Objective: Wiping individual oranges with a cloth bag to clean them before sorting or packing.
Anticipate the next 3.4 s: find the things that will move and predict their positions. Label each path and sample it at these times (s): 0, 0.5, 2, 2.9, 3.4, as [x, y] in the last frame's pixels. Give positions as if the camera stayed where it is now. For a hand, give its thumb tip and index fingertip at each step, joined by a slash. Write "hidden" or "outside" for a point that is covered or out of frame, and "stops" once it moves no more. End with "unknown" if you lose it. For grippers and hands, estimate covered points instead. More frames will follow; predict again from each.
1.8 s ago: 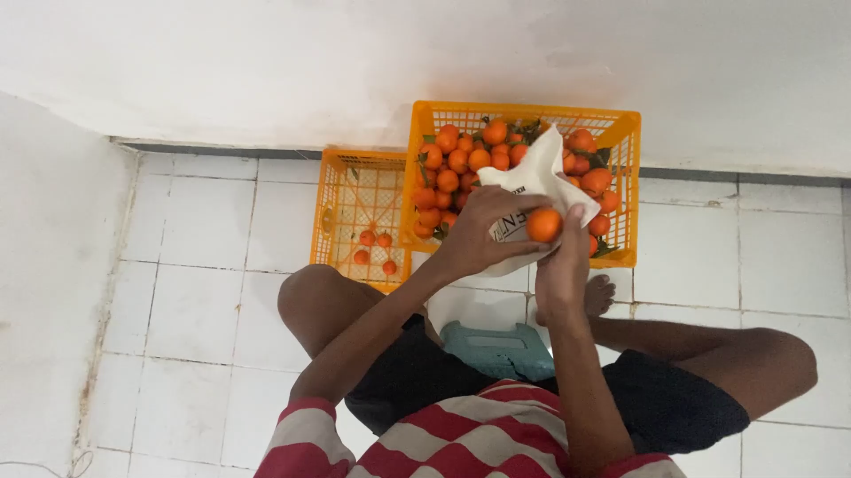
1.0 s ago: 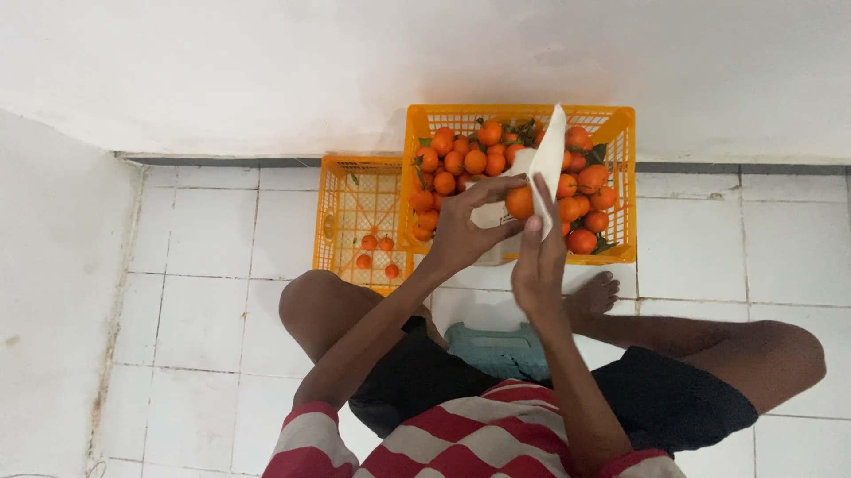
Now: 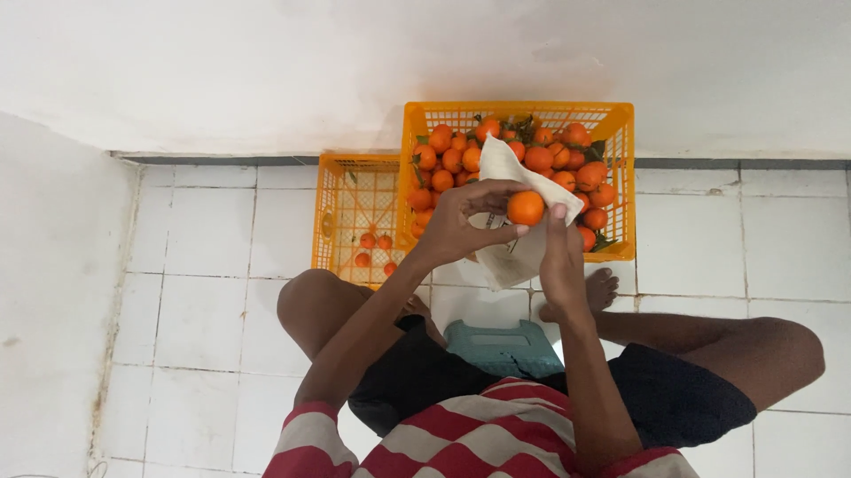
smooth orange: [525, 208] [529, 216] [523, 196] [515, 193] [529, 204]
left hand: [527, 233]/[528, 185] [528, 238]/[528, 199] [525, 219]/[512, 185] [520, 217]/[507, 179] [534, 229]/[523, 191]

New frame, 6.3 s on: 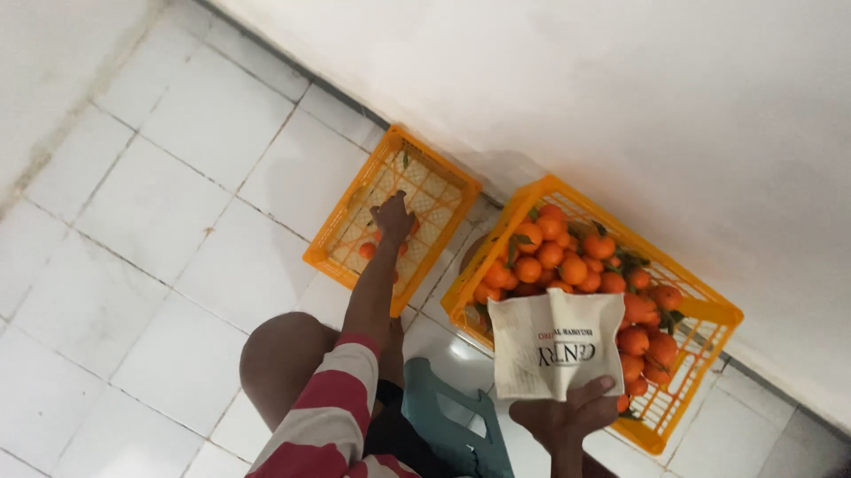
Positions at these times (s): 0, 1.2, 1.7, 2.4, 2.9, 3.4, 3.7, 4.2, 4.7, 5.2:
white printed cloth bag: [557, 345] outside outside [660, 438] [653, 421] [654, 441] [645, 433] [639, 434] stops
orange with a stem: hidden hidden hidden [647, 400] [645, 413] [647, 403] [653, 406] [654, 410] [650, 410] [653, 433]
left hand: [412, 213]/[404, 196] [539, 276]/[572, 260] [561, 284]/[580, 260] [636, 421]/[671, 380] [626, 433]/[669, 387] [637, 413]/[659, 382] [645, 418]/[663, 386] [646, 435]/[664, 386] [639, 434]/[662, 385] [651, 446]/[670, 406]
right hand: [547, 445]/[590, 442] outside outside [727, 475]/[686, 420] [691, 470]/[651, 398] outside/[668, 423] [660, 469]/[678, 426] [652, 469]/[676, 428] [647, 467]/[673, 424] [657, 476]/[681, 431]

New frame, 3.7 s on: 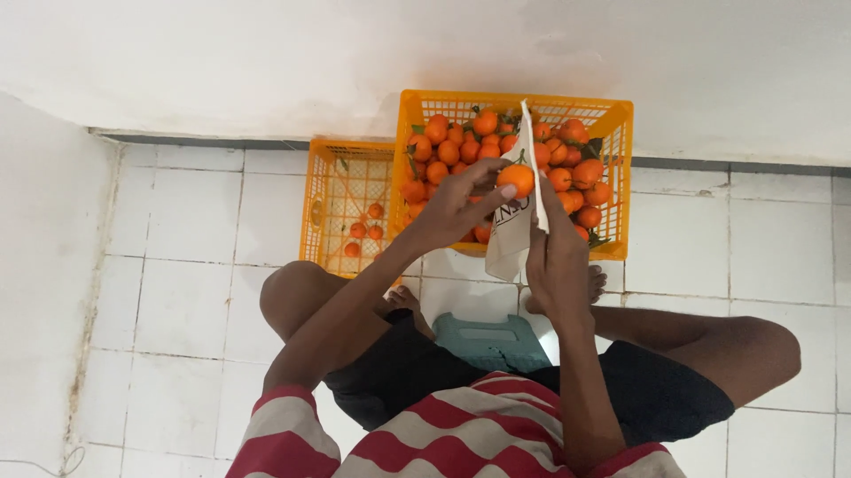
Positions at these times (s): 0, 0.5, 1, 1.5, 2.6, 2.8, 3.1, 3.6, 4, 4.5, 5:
white printed cloth bag: [520, 203] [524, 210] [524, 211] [525, 213] [530, 213] [527, 207] [522, 196] [524, 191] [515, 191] [516, 179] [525, 205]
orange with a stem: [516, 181] [513, 181] [516, 185] [524, 199] [524, 197] [518, 176] [514, 174] [517, 178] [514, 180] [530, 190] [526, 182]
left hand: [510, 191]/[520, 163] [516, 202]/[513, 160] [518, 208]/[515, 162] [520, 206]/[531, 174] [521, 202]/[533, 166] [521, 199]/[524, 153] [520, 198]/[512, 153] [530, 205]/[520, 153] stops
right hand: [544, 223]/[540, 183] [554, 232]/[539, 185] [552, 234]/[539, 185] [559, 234]/[544, 185] [556, 230]/[546, 187] [553, 231]/[546, 185] [542, 210]/[537, 174] [551, 206]/[545, 174] [546, 201]/[545, 170] [558, 197]/[543, 174] [553, 226]/[548, 178]

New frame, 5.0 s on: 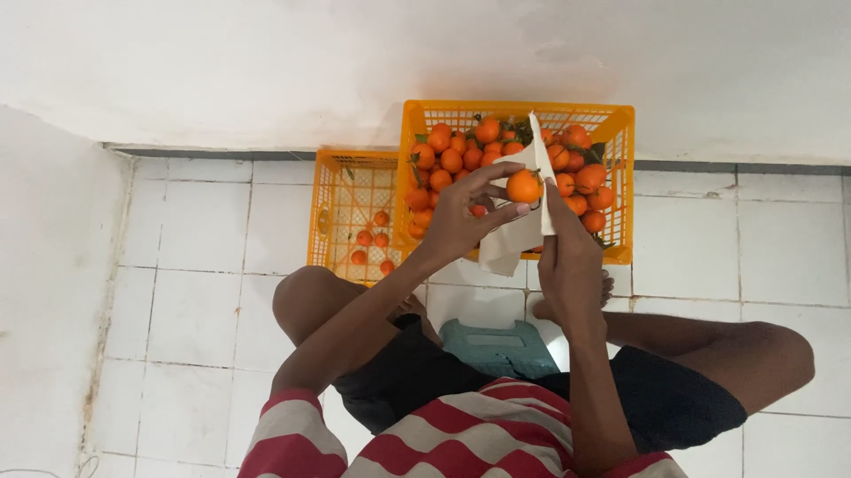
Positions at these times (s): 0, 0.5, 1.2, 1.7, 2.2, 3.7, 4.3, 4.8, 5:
white printed cloth bag: [525, 210] [528, 207] [530, 211] [533, 213] [538, 217] [535, 221] [536, 224] [546, 222] [546, 222]
orange with a stem: [525, 187] [516, 182] [515, 181] [521, 188] [526, 193] [519, 192] [527, 201] stops
left hand: [526, 210]/[521, 164] [524, 202]/[513, 162] [526, 203]/[514, 161] [526, 209]/[519, 166] [529, 210]/[525, 173] [527, 211]/[517, 170] [535, 229]/[528, 181] stops
right hand: [554, 231]/[548, 183] [550, 239]/[541, 193] [551, 244]/[544, 198] [554, 242]/[548, 199] [557, 241]/[551, 199] [560, 247]/[551, 209] [560, 245]/[555, 208] [571, 241]/[568, 203] [572, 245]/[570, 205]

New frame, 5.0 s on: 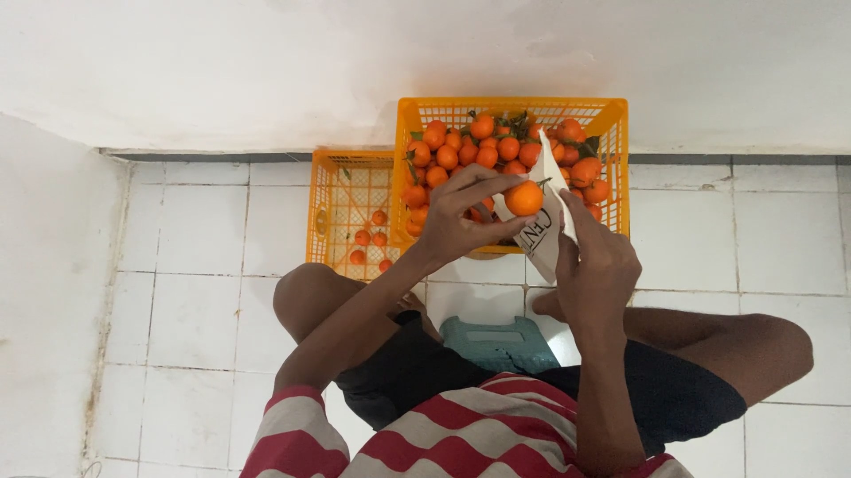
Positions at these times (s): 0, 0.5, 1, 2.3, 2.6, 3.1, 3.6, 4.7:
white printed cloth bag: [543, 215] [539, 215] [538, 214] [530, 207] [527, 209] [539, 210] [529, 203] [522, 198]
orange with a stem: [524, 198] [527, 200] [527, 193] [523, 187] [532, 197] [534, 200] [521, 192] [513, 181]
left hand: [530, 219]/[523, 173] [532, 223]/[524, 176] [530, 216]/[525, 173] [528, 214]/[517, 168] [527, 216]/[535, 174] [529, 215]/[539, 173] [526, 214]/[518, 176] [524, 200]/[506, 159]
right hand: [568, 238]/[565, 197] [562, 243]/[554, 201] [560, 239]/[555, 200] [556, 220]/[548, 184] [564, 227]/[553, 189] [568, 235]/[560, 187] [546, 237]/[541, 193] [537, 245]/[532, 194]

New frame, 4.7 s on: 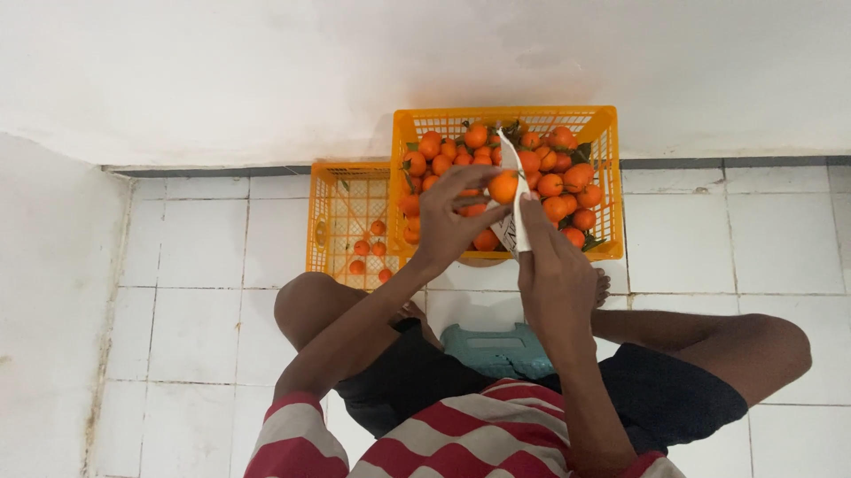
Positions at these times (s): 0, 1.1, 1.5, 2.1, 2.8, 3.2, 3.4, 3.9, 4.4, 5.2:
orange with a stem: [504, 186] [514, 189] [526, 199] [535, 203] [515, 193] [510, 195] [517, 202] [510, 187] [518, 206] [512, 187]
left hand: [515, 204]/[496, 164] [524, 212]/[509, 169] [533, 224]/[525, 180] [527, 222]/[531, 180] [520, 216]/[517, 172] [515, 215]/[512, 176] [519, 222]/[516, 182] [515, 210]/[506, 173] [529, 225]/[511, 187] [514, 211]/[510, 167]
right hand: [529, 247]/[522, 198] [559, 216]/[539, 182] [556, 217]/[531, 197] [560, 209]/[538, 185] [536, 235]/[533, 186] [529, 241]/[525, 191] [534, 238]/[535, 183] [534, 234]/[531, 181] [543, 202]/[538, 181] [530, 224]/[536, 178]

